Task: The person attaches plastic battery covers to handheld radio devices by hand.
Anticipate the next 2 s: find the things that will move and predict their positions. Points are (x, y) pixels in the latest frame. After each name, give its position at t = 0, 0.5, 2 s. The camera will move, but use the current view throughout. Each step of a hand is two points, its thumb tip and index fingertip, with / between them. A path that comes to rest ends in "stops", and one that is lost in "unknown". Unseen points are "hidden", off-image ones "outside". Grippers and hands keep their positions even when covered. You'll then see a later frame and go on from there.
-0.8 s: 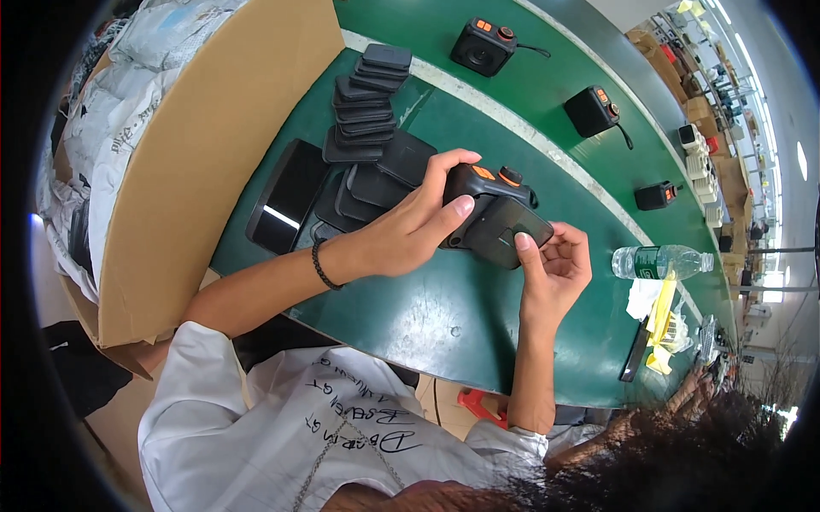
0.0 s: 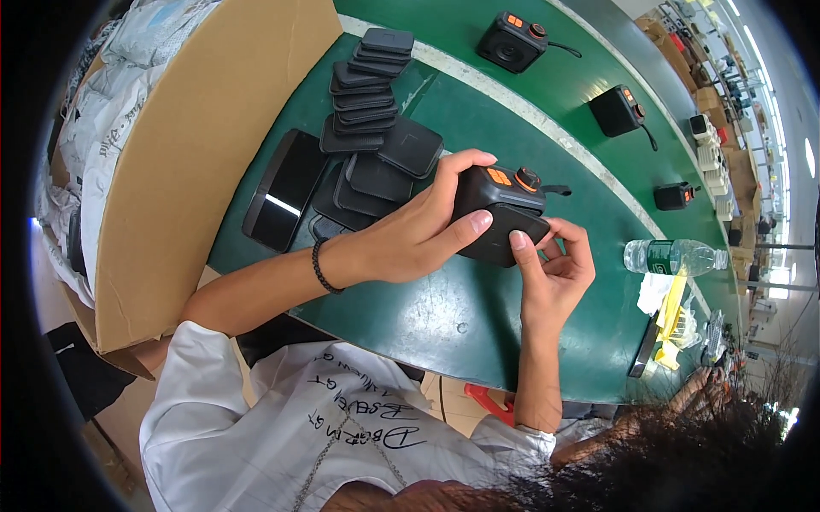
black radio device with orange buttons: (497, 205) (492, 201) (496, 225)
left hand: (482, 219)/(486, 160) (480, 205)/(482, 157) (476, 295)/(498, 172)
right hand: (515, 236)/(542, 220) (512, 243)/(536, 227) (530, 236)/(535, 203)

